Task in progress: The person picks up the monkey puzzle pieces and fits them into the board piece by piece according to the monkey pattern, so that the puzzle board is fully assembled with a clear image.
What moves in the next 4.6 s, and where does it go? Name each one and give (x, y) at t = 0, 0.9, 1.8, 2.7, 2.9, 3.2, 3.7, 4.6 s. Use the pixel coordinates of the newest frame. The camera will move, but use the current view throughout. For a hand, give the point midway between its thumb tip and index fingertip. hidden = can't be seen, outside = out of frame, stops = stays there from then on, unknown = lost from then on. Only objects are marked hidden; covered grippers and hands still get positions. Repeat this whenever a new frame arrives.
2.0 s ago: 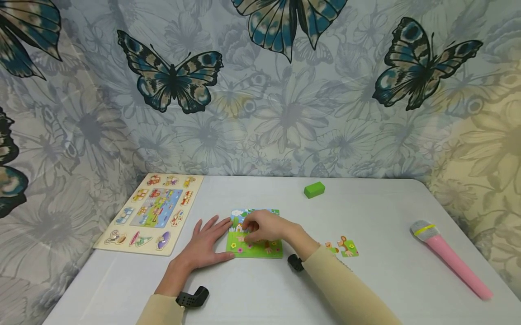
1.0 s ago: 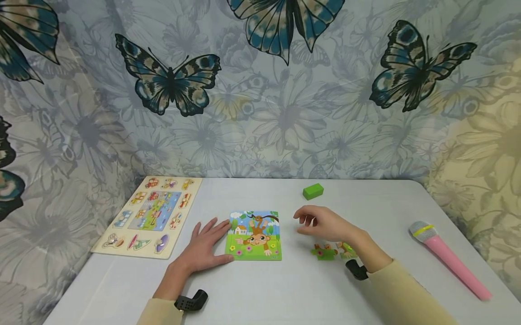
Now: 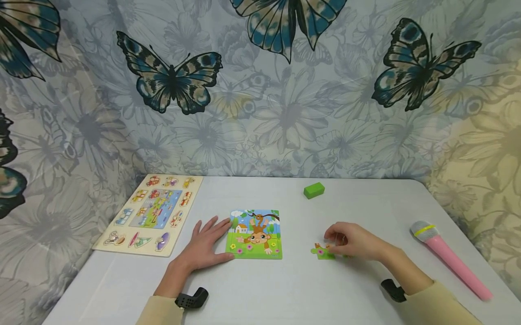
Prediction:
green jigsaw piece with pink flower: (323, 252) (324, 252) (321, 249) (283, 234) (275, 235) (264, 240) (255, 243) (254, 246)
right hand: (334, 247) (335, 253) (332, 243) (296, 230) (288, 231) (276, 235) (265, 238) (262, 243)

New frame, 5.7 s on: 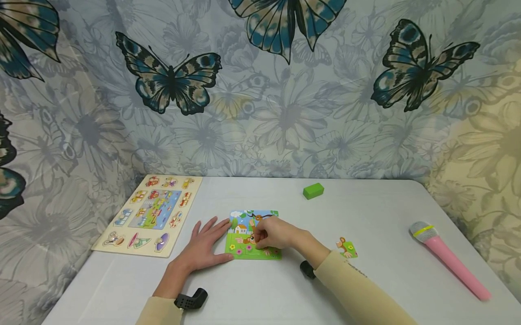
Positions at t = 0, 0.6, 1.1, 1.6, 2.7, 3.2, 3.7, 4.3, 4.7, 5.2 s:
green jigsaw piece with monkey ear and yellow flower: (347, 247) (347, 247) (347, 247) (347, 247) (347, 247) (347, 248) (347, 248) (346, 250) (335, 241) (315, 235)
right hand: (264, 247) (270, 237) (297, 223) (322, 227) (350, 244) (350, 248) (352, 245) (352, 243) (342, 234) (323, 227)

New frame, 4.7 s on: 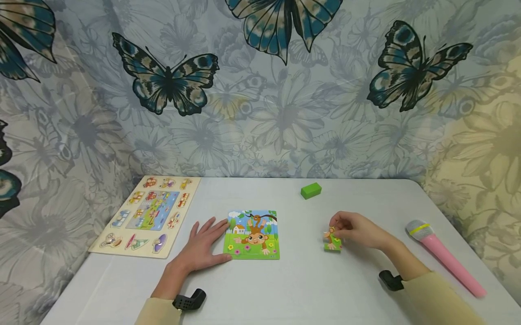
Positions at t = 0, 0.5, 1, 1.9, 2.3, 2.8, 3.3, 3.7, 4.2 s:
green jigsaw piece with monkey ear and yellow flower: (332, 240) (313, 234) (291, 231) (269, 242) (267, 244) stops
right hand: (339, 233) (321, 226) (299, 224) (274, 233) (274, 238) (273, 241) (272, 247) stops

